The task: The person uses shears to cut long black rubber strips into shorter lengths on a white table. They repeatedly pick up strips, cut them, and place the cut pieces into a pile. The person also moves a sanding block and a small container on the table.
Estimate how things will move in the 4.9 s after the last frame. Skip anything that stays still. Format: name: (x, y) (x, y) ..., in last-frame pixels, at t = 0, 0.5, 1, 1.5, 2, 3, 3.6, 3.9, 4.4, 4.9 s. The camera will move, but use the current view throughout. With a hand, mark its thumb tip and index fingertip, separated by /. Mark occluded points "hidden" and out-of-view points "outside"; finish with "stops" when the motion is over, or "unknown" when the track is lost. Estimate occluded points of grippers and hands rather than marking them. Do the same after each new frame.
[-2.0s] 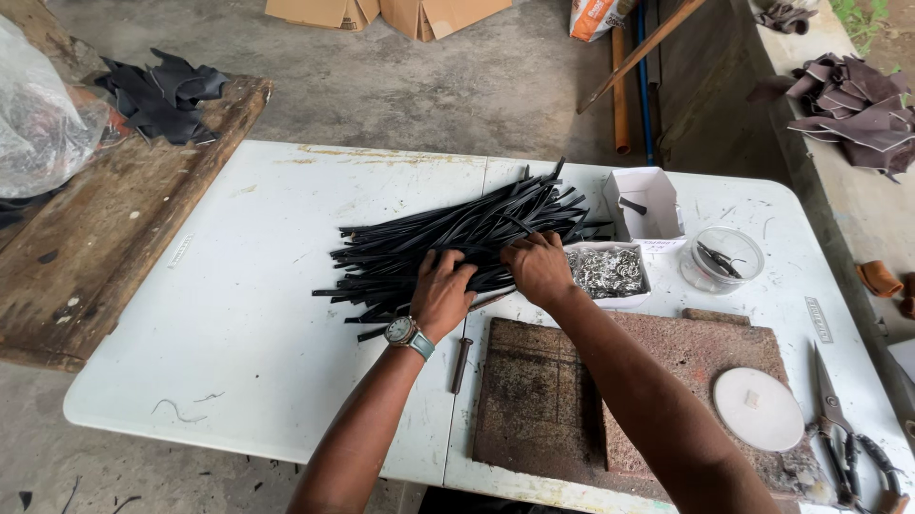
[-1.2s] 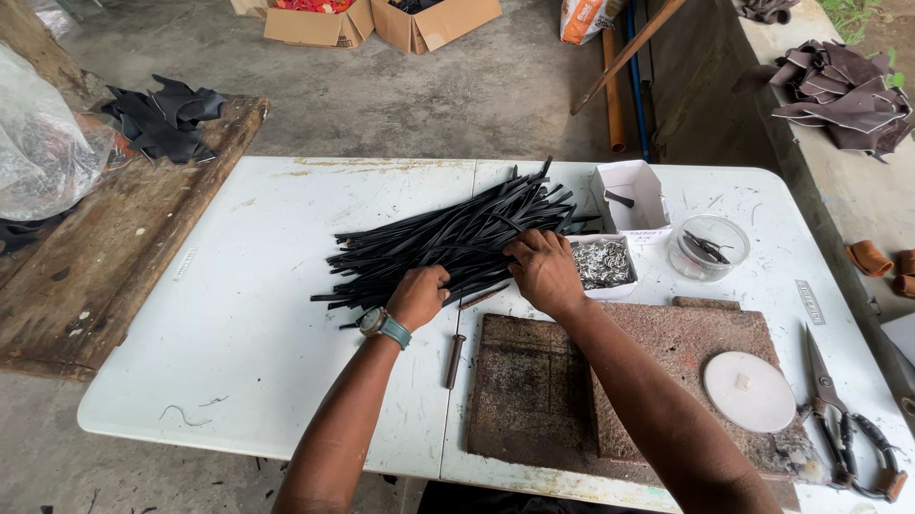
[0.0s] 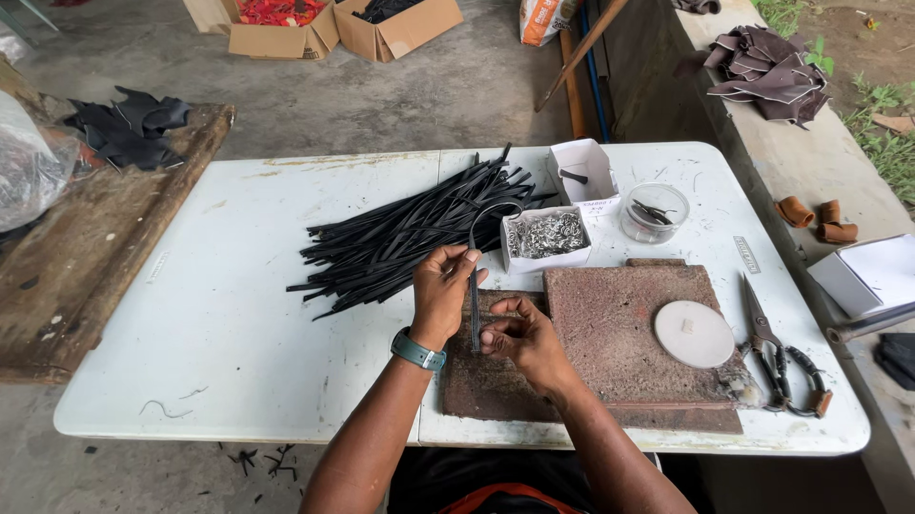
claw hammer: (875, 323) (875, 323) (875, 323) (875, 323) (875, 323) (875, 323) (875, 323) outside outside outside
thin metal hole punch: (451, 269) (451, 269) (451, 269) (451, 269) (451, 269) (471, 265) (526, 324) (515, 324) (569, 329) (679, 329)
pair of black rubber strips: hidden hidden hidden (440, 219) (566, 268) (601, 251) (624, 249) stops
single black rubber strip: (473, 264) (431, 241) hidden hidden hidden hidden hidden hidden hidden hidden
left hand: (473, 254)/(472, 253) (425, 271)/(423, 262) (380, 299)/(376, 291) (441, 242)/(440, 240) (554, 209)/(557, 198) (475, 279)/(473, 255) (533, 337)/(532, 332) (521, 337)/(521, 335) (575, 340)/(576, 340) (687, 350)/(676, 344)
right hand: (485, 335)/(492, 311) (462, 311)/(467, 292) (483, 252)/(483, 255) (455, 221)/(457, 215) (587, 331)/(581, 330) (616, 351)/(626, 333) (755, 355)/(755, 346) (914, 294)/outside outside outside

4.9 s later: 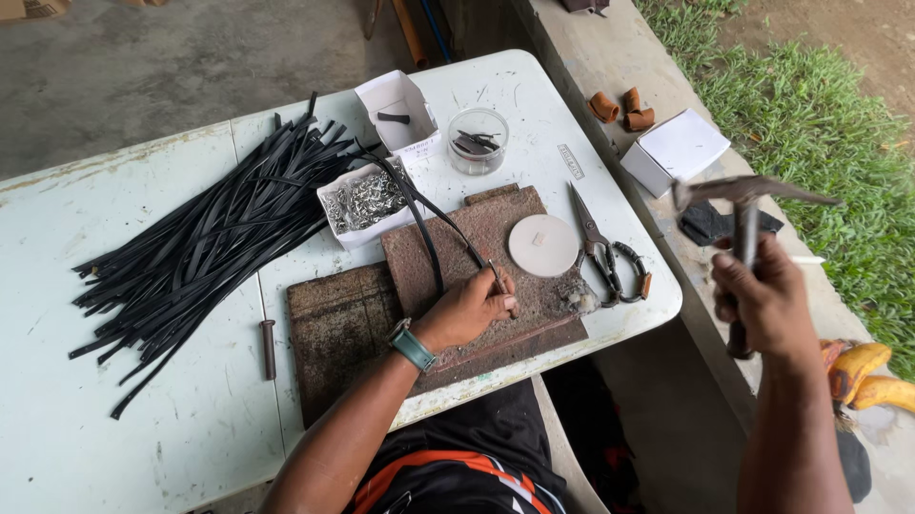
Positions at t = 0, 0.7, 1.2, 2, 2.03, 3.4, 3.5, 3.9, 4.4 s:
claw hammer: (745, 231) (547, 264) (702, 249) (691, 262) (689, 262) (718, 179) (782, 159) (627, 224) (588, 241)
thin metal hole punch: (502, 287) (504, 318) (493, 297) (477, 281) (487, 288) (500, 300) (504, 301) (464, 276) (427, 309)
left hand: (515, 303)/(507, 298) (493, 339)/(495, 331) (509, 307)/(500, 305) (486, 278)/(483, 285) (493, 285)/(489, 290) (510, 316)/(501, 314) (511, 317)/(503, 310) (480, 284)/(468, 286) (440, 323)/(430, 320)
right hand: (716, 257)/(721, 254) (519, 306)/(533, 302) (669, 279)/(679, 280) (662, 285)/(673, 287) (661, 286)/(671, 287) (664, 219)/(687, 211) (696, 201)/(721, 190) (633, 257)/(646, 220) (593, 270)/(601, 229)

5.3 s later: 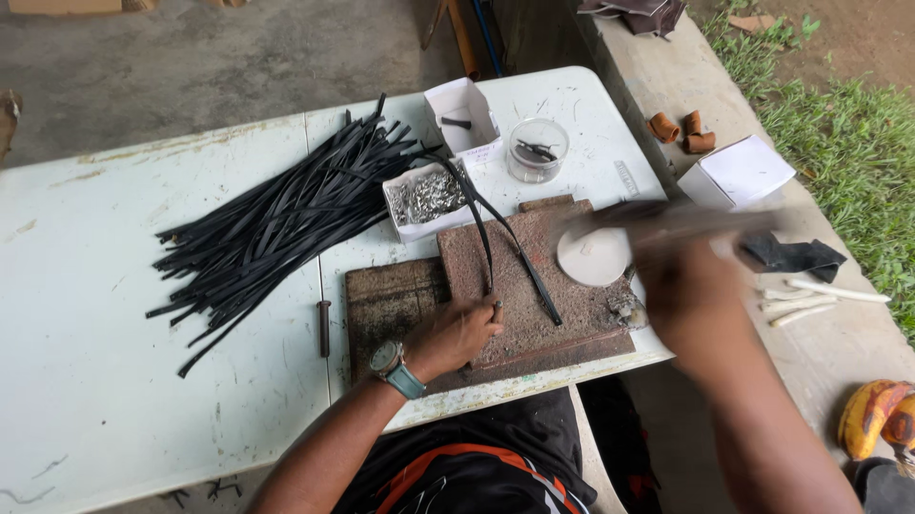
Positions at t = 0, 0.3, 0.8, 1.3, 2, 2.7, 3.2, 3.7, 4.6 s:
claw hammer: (669, 231) (873, 172) (644, 231) (670, 236) (651, 249) (663, 272) stops
thin metal hole punch: (496, 310) (496, 317) (479, 307) (324, 284) (281, 312) (264, 325) stops
left hand: (503, 329)/(495, 317) (499, 334)/(492, 315) (492, 296)/(480, 303) (351, 293)/(332, 309) (318, 341)/(299, 346) (324, 337)/(311, 345) (331, 308)/(322, 311) (234, 322)/(180, 311) (287, 338)/(246, 317)
right hand: (619, 278)/(621, 268) (711, 226)/(722, 225) (644, 268)/(664, 257) (670, 258)/(676, 233) (659, 271)/(660, 244) (661, 224)/(670, 196) (557, 169)/(555, 161) (732, 166)/(791, 142) unknown

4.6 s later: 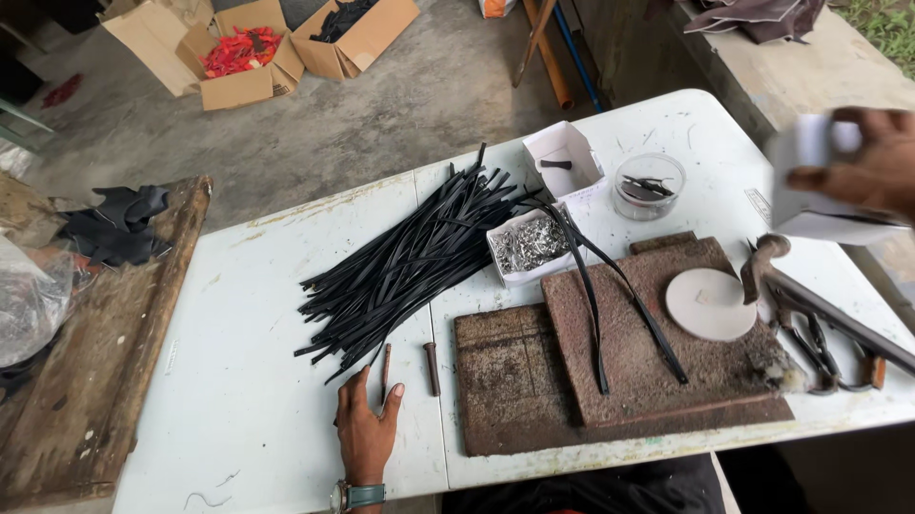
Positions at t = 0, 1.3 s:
left hand: (401, 387)/(365, 367) (469, 402)/(470, 390)

